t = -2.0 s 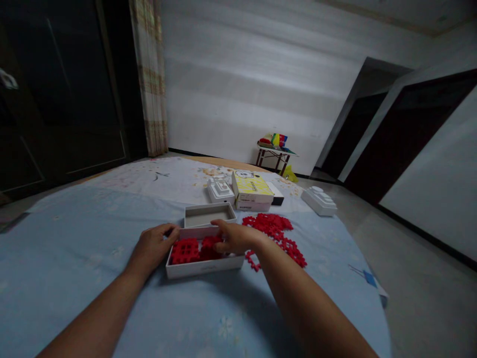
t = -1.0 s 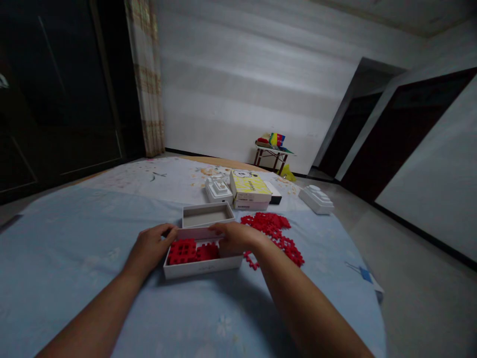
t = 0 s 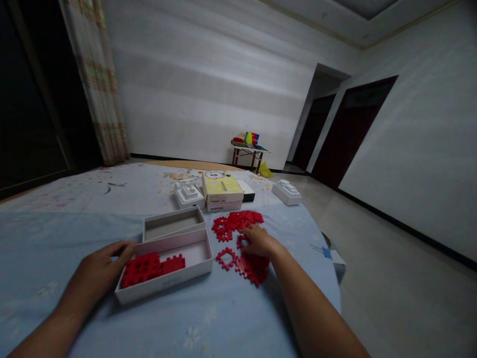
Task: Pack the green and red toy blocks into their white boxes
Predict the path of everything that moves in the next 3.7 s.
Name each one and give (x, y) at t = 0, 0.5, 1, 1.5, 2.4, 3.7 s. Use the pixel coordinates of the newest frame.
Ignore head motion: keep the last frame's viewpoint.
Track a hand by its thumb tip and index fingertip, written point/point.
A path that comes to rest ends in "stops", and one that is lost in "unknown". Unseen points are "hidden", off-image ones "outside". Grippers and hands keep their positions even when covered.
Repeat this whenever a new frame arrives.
red toy block stack: (244, 244) (228, 256) (245, 223) (248, 226) (175, 259) (173, 259)
right hand: (243, 253)/(239, 233) (234, 272)/(215, 252) (242, 231)/(242, 210) (246, 234)/(248, 218) (180, 275)/(166, 246) (252, 286)/(250, 239)

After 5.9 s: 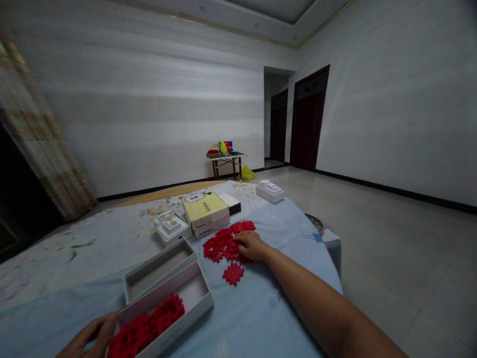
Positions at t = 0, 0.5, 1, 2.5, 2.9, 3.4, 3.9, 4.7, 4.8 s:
red toy block stack: (237, 249) (242, 250) (237, 254) (193, 289) (195, 297) stops
red toy block stack: hidden hidden hidden hidden hidden (244, 259) (246, 252) (239, 246) (239, 248)
right hand: (239, 250)/(231, 242) (239, 251)/(238, 233) (236, 264)/(232, 247) (201, 308)/(185, 285) (199, 289)/(187, 286) (225, 249)/(214, 246) (247, 263)/(242, 249) (243, 257)/(235, 247) (242, 259)/(234, 247)

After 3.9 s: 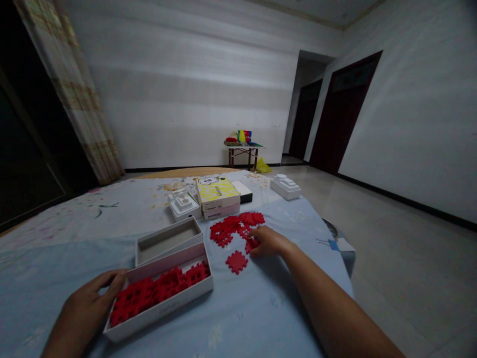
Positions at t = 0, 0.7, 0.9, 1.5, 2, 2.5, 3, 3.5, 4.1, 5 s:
red toy block stack: (252, 243) (245, 235) (245, 237) (233, 259) (200, 250) (189, 269) (189, 262) (188, 266) (189, 270) (196, 271)
right hand: (251, 254)/(248, 239) (248, 247)/(241, 235) (246, 249)/(240, 235) (230, 276)/(235, 253) (205, 267)/(193, 233) (200, 289)/(182, 260) (195, 277)/(178, 250) (196, 286)/(174, 257) (194, 291)/(181, 265) (220, 253)/(214, 240)

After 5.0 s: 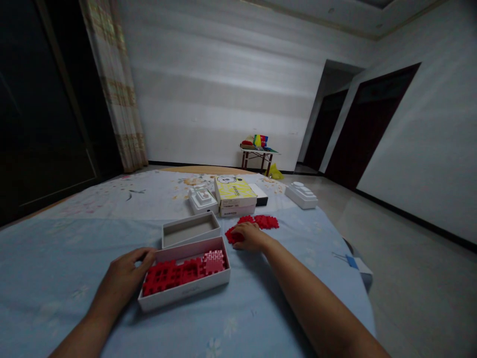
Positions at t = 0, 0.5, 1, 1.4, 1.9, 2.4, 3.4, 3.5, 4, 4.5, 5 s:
red toy block stack: (235, 235) (242, 242) (244, 245) (243, 245) (243, 247) (240, 247) (244, 245) (246, 240) (245, 246) (217, 250) (211, 254)
right hand: (235, 249)/(230, 236) (239, 245)/(238, 242) (245, 235)/(245, 232) (243, 250)/(238, 233) (243, 253)/(240, 242) (241, 267)/(235, 241) (247, 257)/(240, 238) (246, 247)/(238, 227) (247, 259)/(241, 244) (224, 266)/(207, 243) (208, 272)/(199, 241)

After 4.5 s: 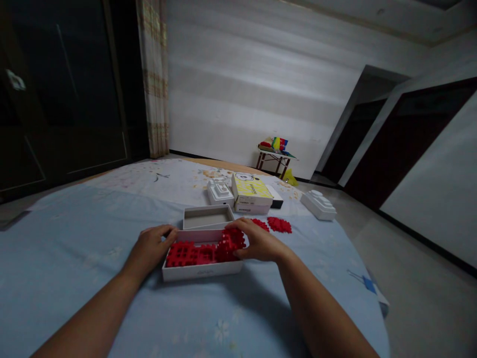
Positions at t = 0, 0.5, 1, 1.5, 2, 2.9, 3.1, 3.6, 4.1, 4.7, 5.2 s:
red toy block stack: (232, 241) (226, 242) (215, 247) (219, 251) stops
red toy block: hidden hidden (251, 226) (251, 226) (251, 225) (255, 226) (255, 226) (230, 243) (237, 227) (233, 224) (229, 232)
right hand: (238, 256)/(225, 231) (224, 258)/(218, 228) (211, 264)/(208, 231) (227, 235)/(226, 220) (250, 232)/(249, 218) (254, 234)/(253, 222) (254, 233)/(253, 222) (235, 261)/(226, 232) (236, 240)/(234, 216) (236, 230)/(229, 214) (243, 221)/(238, 212)

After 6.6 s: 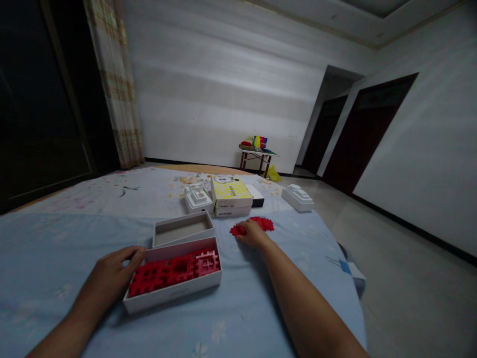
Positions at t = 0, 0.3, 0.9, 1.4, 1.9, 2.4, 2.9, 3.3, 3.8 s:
red toy block stack: (238, 230) (233, 229) (235, 235) (238, 225) (242, 222) (201, 247) stops
red toy block stack: (263, 224) (263, 224) (263, 224) (263, 224) (263, 224) (263, 224) (259, 223) (256, 222) (234, 238)
right hand: (237, 238)/(236, 227) (235, 236)/(232, 221) (233, 248)/(234, 229) (238, 227)/(240, 223) (244, 222)/(243, 214) (203, 246)/(196, 237) (243, 216)/(242, 208) (253, 227)/(257, 219) (239, 251)/(233, 233)

